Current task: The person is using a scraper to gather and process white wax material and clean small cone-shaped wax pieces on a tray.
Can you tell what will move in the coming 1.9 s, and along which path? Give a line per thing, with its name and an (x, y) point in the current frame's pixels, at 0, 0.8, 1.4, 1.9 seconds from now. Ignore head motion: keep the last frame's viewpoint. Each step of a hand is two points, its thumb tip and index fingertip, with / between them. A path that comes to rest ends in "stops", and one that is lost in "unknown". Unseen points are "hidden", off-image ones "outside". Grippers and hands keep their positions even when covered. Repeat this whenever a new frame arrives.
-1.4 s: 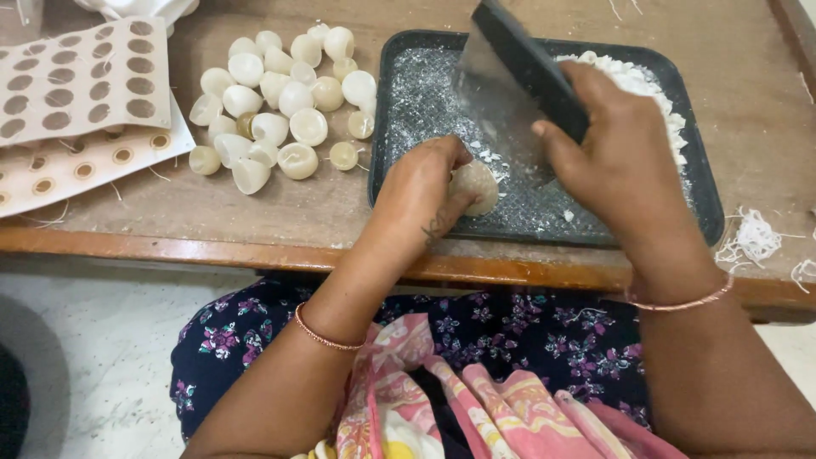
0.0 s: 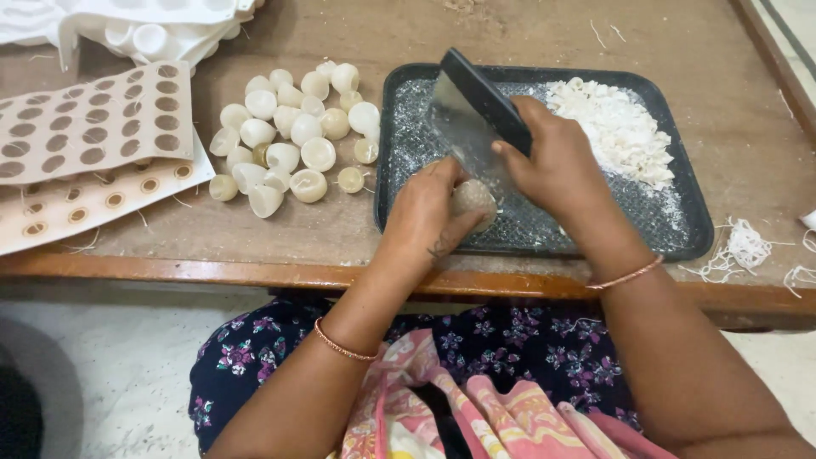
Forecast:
metal scraper with black handle: (477, 117) (464, 132) (491, 117) (483, 134)
right hand: (494, 149)/(501, 111) (490, 166)/(499, 125) (510, 158)/(524, 142) (507, 183)/(517, 113)

